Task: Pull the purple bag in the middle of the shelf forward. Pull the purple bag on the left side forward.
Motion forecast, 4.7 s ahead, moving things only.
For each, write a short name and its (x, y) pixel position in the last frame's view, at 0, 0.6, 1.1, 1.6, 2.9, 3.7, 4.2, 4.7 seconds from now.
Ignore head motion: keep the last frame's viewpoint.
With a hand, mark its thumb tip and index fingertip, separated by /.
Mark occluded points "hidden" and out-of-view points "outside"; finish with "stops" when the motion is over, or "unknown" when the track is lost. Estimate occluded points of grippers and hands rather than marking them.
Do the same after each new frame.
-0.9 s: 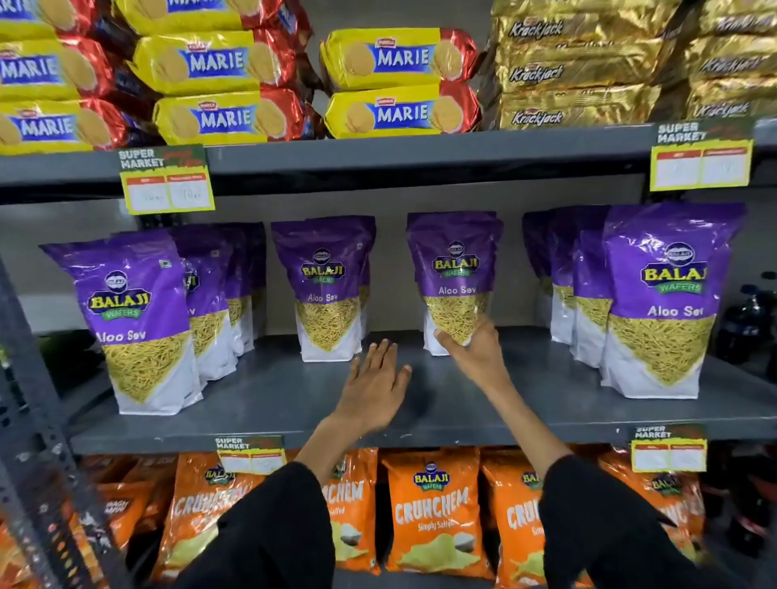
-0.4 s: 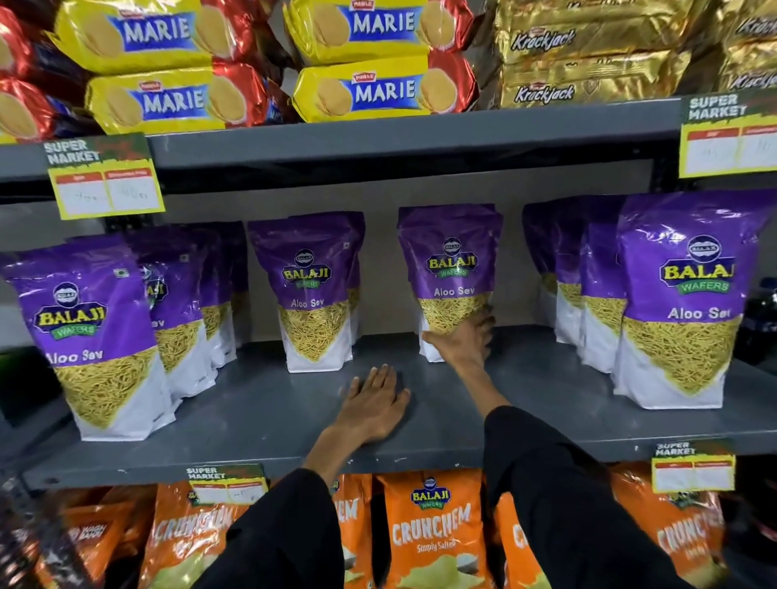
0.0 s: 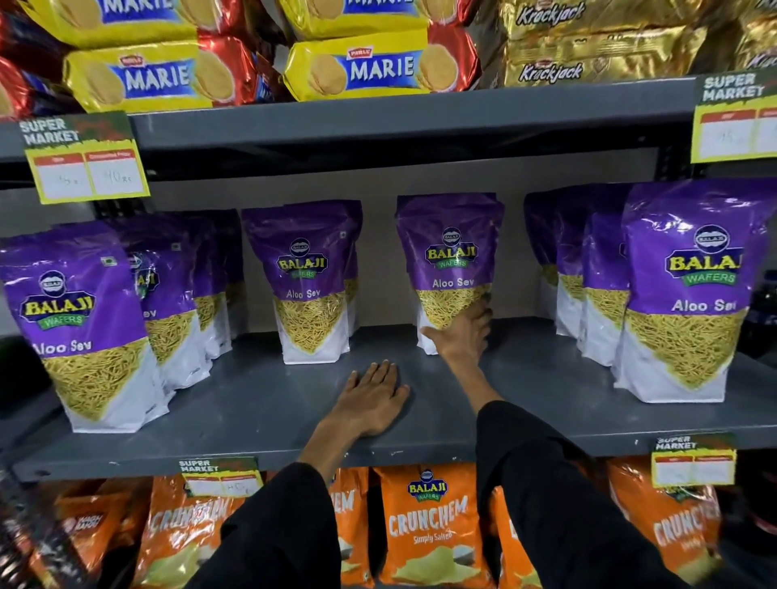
purple Balaji Aloo Sev bag: (452, 276) (456, 288) (467, 302) (478, 312) (472, 303) stops
left hand: (404, 385)/(392, 360) (405, 384)/(392, 361) (406, 385)/(392, 361) (408, 387)/(393, 363) (404, 393)/(392, 368) (404, 393)/(393, 370) (310, 403)/(311, 384) (241, 395)/(242, 386)
right hand: (419, 333)/(489, 302) (422, 350)/(501, 313) (429, 376)/(521, 334) (435, 390)/(534, 349) (435, 378)/(524, 338) (427, 381)/(520, 340) (334, 397)/(371, 362) (264, 349)/(339, 316)

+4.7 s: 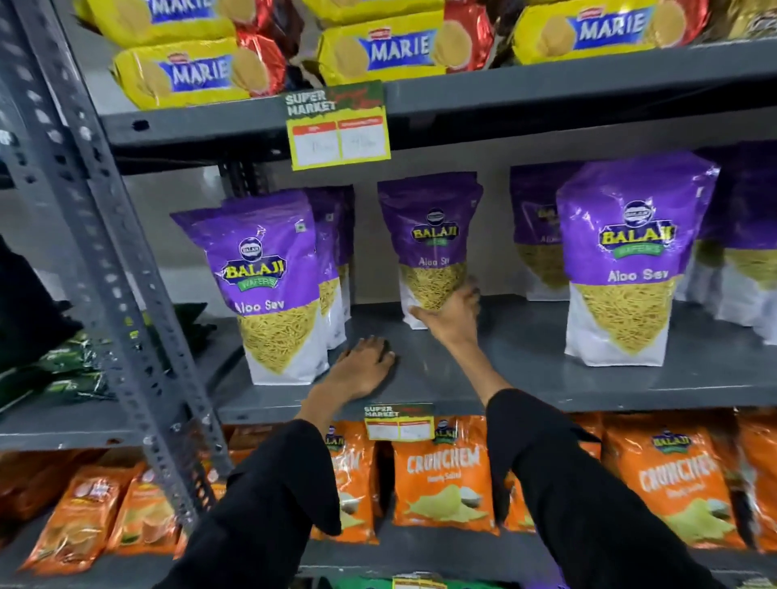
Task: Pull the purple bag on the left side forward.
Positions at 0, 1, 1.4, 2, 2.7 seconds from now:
purple Balaji Aloo Sev bag: (433, 253) (437, 263) (439, 274) (439, 278) (444, 278)
right hand: (409, 313)/(473, 282) (408, 327)/(472, 295) (408, 346)/(473, 306) (411, 354)/(475, 314) (419, 354)/(481, 312)

